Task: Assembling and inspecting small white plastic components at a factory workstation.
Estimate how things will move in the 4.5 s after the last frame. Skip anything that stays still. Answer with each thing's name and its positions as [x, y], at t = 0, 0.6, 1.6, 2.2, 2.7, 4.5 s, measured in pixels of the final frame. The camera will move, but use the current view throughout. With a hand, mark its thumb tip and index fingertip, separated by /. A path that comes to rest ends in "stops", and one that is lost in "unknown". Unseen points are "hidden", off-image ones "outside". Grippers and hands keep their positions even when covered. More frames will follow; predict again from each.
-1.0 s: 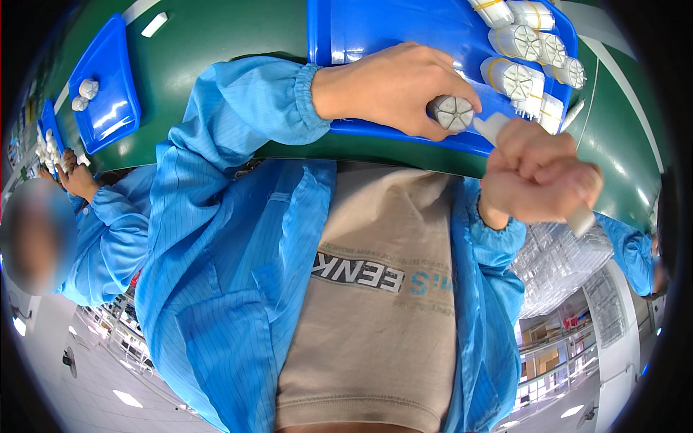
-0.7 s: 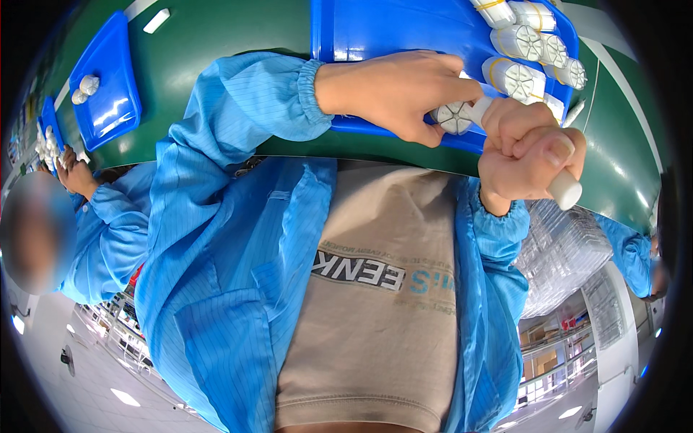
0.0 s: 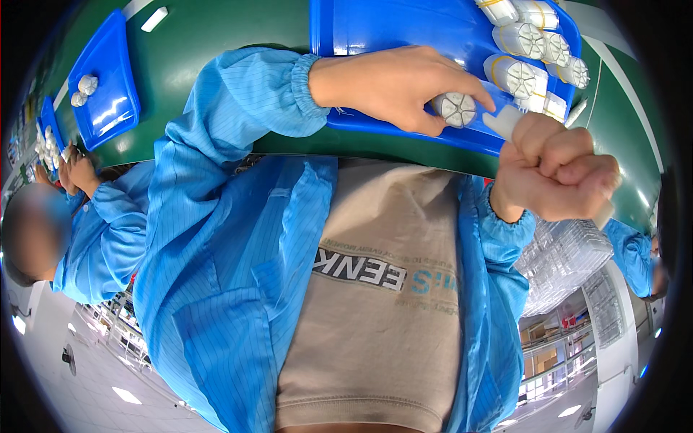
white handheld pry tool: [550, 162] [537, 140] [523, 132] [540, 143] [534, 142] [541, 95]
banded bundle of white plastic parts: [512, 76] [512, 76] [512, 76] [512, 76] [512, 76] [463, 79]
left hand: [437, 129]/[475, 102] [448, 120]/[483, 89] [445, 120]/[486, 91] [443, 121]/[479, 96] [443, 121]/[477, 98] [470, 65]/[499, 7]
right hand: [591, 169]/[567, 161] [577, 133]/[551, 134] [551, 91]/[536, 125] [577, 124]/[559, 139] [570, 118]/[548, 134] [510, 74]/[507, 56]

